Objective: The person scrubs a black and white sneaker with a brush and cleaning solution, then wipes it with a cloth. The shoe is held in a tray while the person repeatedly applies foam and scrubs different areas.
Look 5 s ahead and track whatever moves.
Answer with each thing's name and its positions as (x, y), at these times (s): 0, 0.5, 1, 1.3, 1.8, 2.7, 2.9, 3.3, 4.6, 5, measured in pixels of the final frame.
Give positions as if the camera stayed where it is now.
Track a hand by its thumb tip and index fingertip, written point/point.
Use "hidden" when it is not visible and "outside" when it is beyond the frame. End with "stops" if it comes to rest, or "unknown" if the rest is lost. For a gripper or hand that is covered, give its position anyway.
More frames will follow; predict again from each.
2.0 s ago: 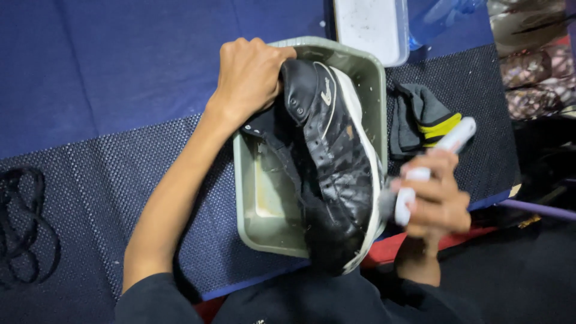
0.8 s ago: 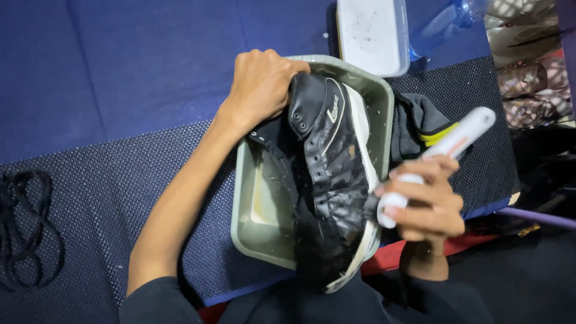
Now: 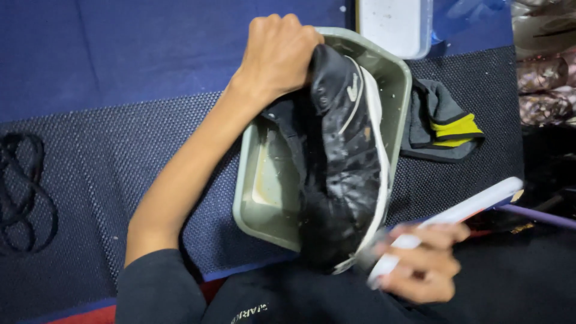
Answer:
black and white sneaker: (344, 155) (345, 150) (344, 152) (349, 155) (346, 155) (339, 147) (335, 145) (333, 148) (327, 137) (318, 128)
white scrub brush: (441, 229) (431, 256) (397, 271) (442, 276) (451, 237) (445, 211) (434, 215) (435, 156) (500, 85) (415, 168)
left hand: (307, 55)/(307, 55) (293, 52)/(298, 55) (294, 52)/(296, 53) (294, 53)/(296, 54) (294, 55)/(304, 59) (335, 28)/(349, 43) (338, 35)/(351, 47) (334, 37)/(352, 48) (332, 28)/(351, 25) (328, 10)/(344, 16)
right hand: (389, 245)/(384, 272) (362, 283)/(344, 303) (346, 305)/(315, 313) (362, 283)/(350, 299) (395, 274)/(377, 282) (415, 256)/(381, 270) (384, 241)/(369, 249) (397, 207)/(396, 213) (480, 90)/(497, 64) (403, 101)/(405, 87)

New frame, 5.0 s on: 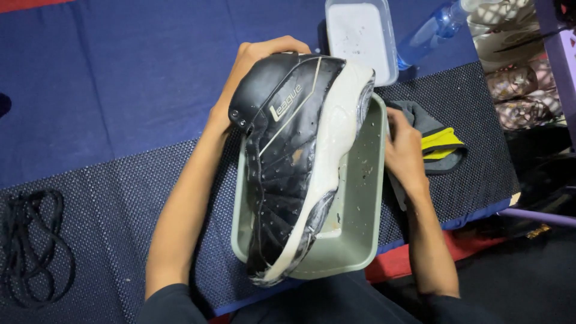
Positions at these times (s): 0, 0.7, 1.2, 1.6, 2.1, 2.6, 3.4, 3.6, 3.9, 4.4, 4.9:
black and white sneaker: (299, 157) (289, 138) (295, 148) (297, 148) (290, 147) (304, 147) (310, 145) (307, 145) (311, 147) stops
white scrub brush: (396, 184) (390, 171) stops
gray and yellow cloth: (434, 140) (474, 124) (404, 84) (394, 91) (346, 140) (468, 99) (432, 190) (340, 215) (371, 255) (419, 211) (357, 204)
left hand: (294, 60)/(308, 63) (293, 62)/(296, 53) (301, 75)/(307, 63) (299, 74)/(308, 66) (302, 79)/(313, 69) (299, 78)/(314, 66) (295, 75)/(313, 69) (294, 77)/(312, 68) (288, 80)/(313, 70) stops
right hand: (378, 124)/(379, 111) (487, 136)/(494, 111) (406, 86)/(401, 63) (400, 89)/(367, 67) (341, 173)/(320, 142) (478, 115)/(517, 102) (440, 178)/(453, 187) (350, 240)/(337, 197) (375, 253)/(360, 230) (449, 184)/(442, 168) (374, 210)/(350, 209)

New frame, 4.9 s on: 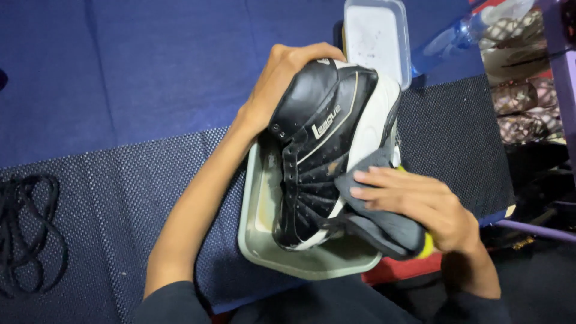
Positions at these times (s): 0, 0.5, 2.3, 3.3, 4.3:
black and white sneaker: (331, 148) (327, 148) hidden (306, 150) (284, 179)
gray and yellow cloth: (383, 207) (377, 184) (430, 252) (424, 161) (424, 161)
gray-green plastic tray: (319, 182) (319, 182) (319, 182) (306, 194) (273, 203)
right hand: (399, 213)/(369, 212) (374, 184)/(361, 172) (487, 261)/(476, 232) (363, 210)/(359, 194) (396, 166)/(421, 143)

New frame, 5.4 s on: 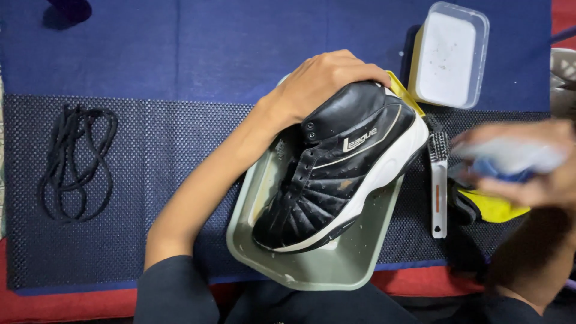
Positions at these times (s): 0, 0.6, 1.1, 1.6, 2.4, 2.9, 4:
white scrub brush: (438, 184) (438, 184) (438, 184) (438, 184) (439, 179) (461, 185) (462, 157)
blue spray bottle: (508, 160) (427, 198) (413, 201) (548, 96) (546, 69) stops
right hand: (481, 180)/(472, 142) (408, 216)/(390, 170) (404, 215)/(383, 174) outside (414, 185)/(448, 168) (477, 188)/(481, 159) (368, 185)/(374, 177)

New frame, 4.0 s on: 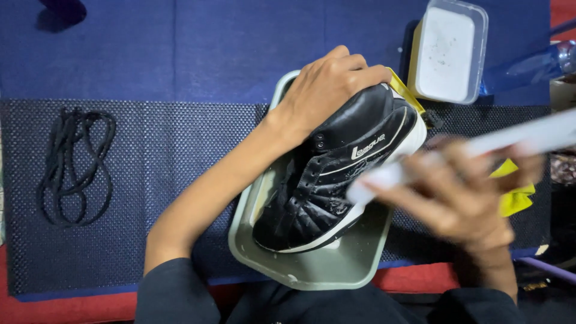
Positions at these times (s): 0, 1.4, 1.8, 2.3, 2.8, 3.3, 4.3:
white scrub brush: (468, 155) (477, 153) (520, 125) (521, 98) (513, 80) (524, 78) (496, 72)
left hand: (367, 83)/(386, 77) (364, 84)/(384, 79) (366, 85)/(385, 76) (369, 88)/(387, 80) (364, 86)/(384, 78) (356, 85)/(383, 76) (348, 81)/(378, 71)
right hand: (370, 184)/(376, 176) (375, 171)/(375, 171) (431, 132)/(419, 129) (430, 111)/(423, 111) (433, 110)/(426, 114) (407, 129)/(398, 131) (436, 107)/(419, 95)

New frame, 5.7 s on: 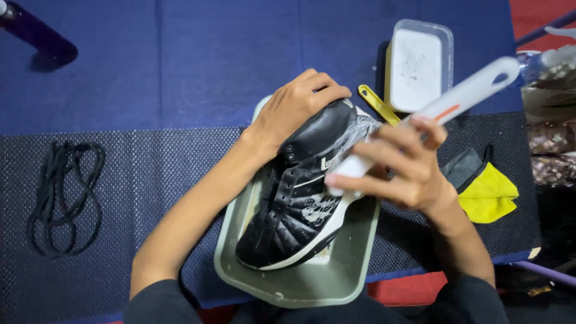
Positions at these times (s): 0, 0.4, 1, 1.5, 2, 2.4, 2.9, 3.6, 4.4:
black and white sneaker: (311, 184) (310, 186) (312, 181) (309, 182) (310, 182) (312, 182) (311, 182) (316, 179) (324, 178)
white scrub brush: (423, 121) (443, 102) (428, 132) (423, 139) (413, 150) (416, 142) (404, 146) (385, 159) (381, 193)
left hand: (323, 103)/(346, 94) (323, 106)/(347, 95) (332, 111)/(353, 83) (336, 112)/(351, 88) (337, 106)/(352, 87) (327, 106)/(350, 87) (335, 106)/(349, 90) (334, 104)/(349, 93) (335, 99)/(350, 88)
right hand: (333, 187)/(329, 175) (361, 141)/(356, 141) (347, 159)/(333, 172) (349, 152)/(333, 165) (331, 166)/(316, 161) (334, 167)/(324, 170) (322, 170)/(308, 172) (309, 189)/(299, 189) (325, 232)/(305, 232)

